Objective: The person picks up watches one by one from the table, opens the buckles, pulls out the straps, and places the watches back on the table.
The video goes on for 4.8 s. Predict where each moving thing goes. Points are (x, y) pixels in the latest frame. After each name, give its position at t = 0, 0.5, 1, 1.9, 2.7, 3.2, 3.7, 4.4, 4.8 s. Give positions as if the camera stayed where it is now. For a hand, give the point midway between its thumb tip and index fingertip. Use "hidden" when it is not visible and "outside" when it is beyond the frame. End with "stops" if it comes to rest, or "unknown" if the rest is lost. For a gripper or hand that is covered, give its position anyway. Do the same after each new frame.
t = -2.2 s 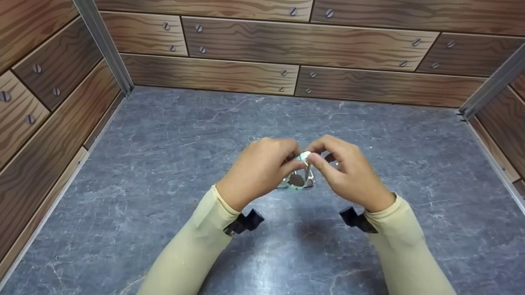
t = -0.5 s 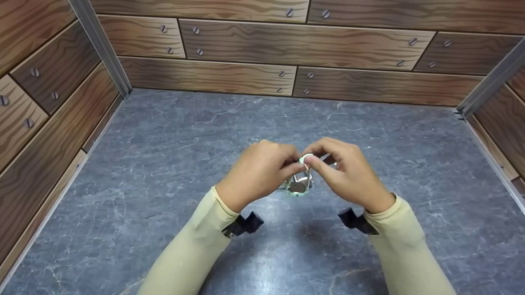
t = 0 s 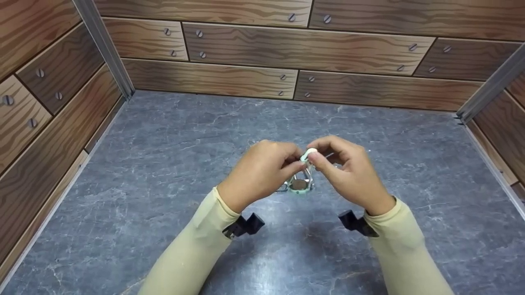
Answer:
mint green watch: (301, 176) (295, 184) (295, 182) (302, 170) (306, 167) (308, 168) (306, 171) (307, 178) (305, 178)
left hand: (311, 170) (305, 179) (305, 178) (314, 165) (318, 163) (318, 163) (319, 166) (319, 169) (316, 170)
right hand: (314, 158) (308, 173) (307, 171) (323, 153) (326, 157) (330, 160) (330, 159) (326, 164) (321, 166)

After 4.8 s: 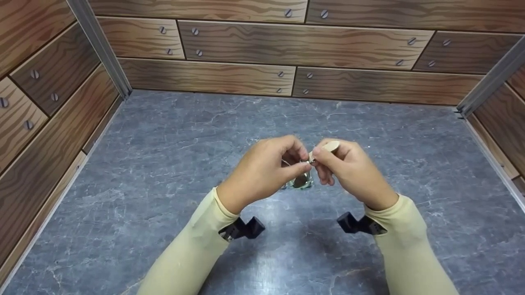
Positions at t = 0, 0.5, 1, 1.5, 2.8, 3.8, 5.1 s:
left hand: (314, 167) (314, 169) (313, 170) (313, 169) (311, 160) (319, 150) (314, 159)

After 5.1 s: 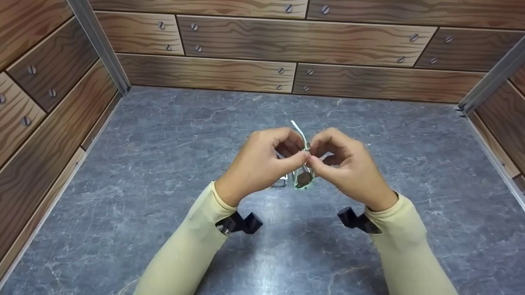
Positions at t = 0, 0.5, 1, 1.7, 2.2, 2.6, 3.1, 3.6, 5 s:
mint green watch: (304, 170) (302, 166) (305, 157) (290, 174) (262, 182) (257, 175) (256, 173) (256, 173) hidden
white watch: (280, 181) (280, 181) (280, 181) (280, 181) (280, 181) (280, 181) (280, 181) (277, 173) (304, 161)
left hand: (314, 157) (307, 147) (293, 126) (281, 166) (251, 174) (246, 165) (246, 144) (281, 139) (309, 164)
right hand: (314, 159) (315, 160) (326, 145) (310, 160) (275, 167) (267, 162) (283, 160) (287, 166) (314, 158)

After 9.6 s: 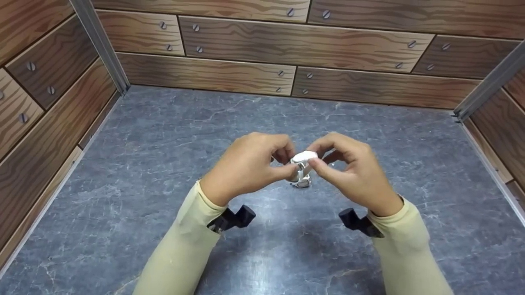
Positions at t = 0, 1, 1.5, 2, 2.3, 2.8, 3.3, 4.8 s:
left hand: (302, 169) (311, 170) (308, 171) (300, 169) (303, 168) (309, 165) stops

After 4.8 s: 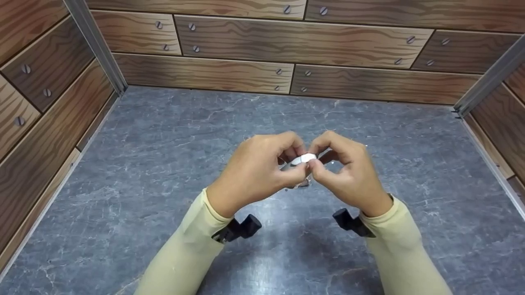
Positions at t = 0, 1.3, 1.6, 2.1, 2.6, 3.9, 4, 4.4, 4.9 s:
white watch: (302, 166) (302, 166) (301, 169) (300, 175) (303, 170) (298, 164) (297, 163) (296, 163) (292, 174)
left hand: (311, 166) (308, 167) (316, 169) (315, 168) (322, 160) (308, 160) (308, 158) (308, 161) (309, 165)
right hand: (317, 163) (315, 169) (315, 165) (316, 163) (322, 154) (309, 155) (310, 153) (305, 159) (307, 159)

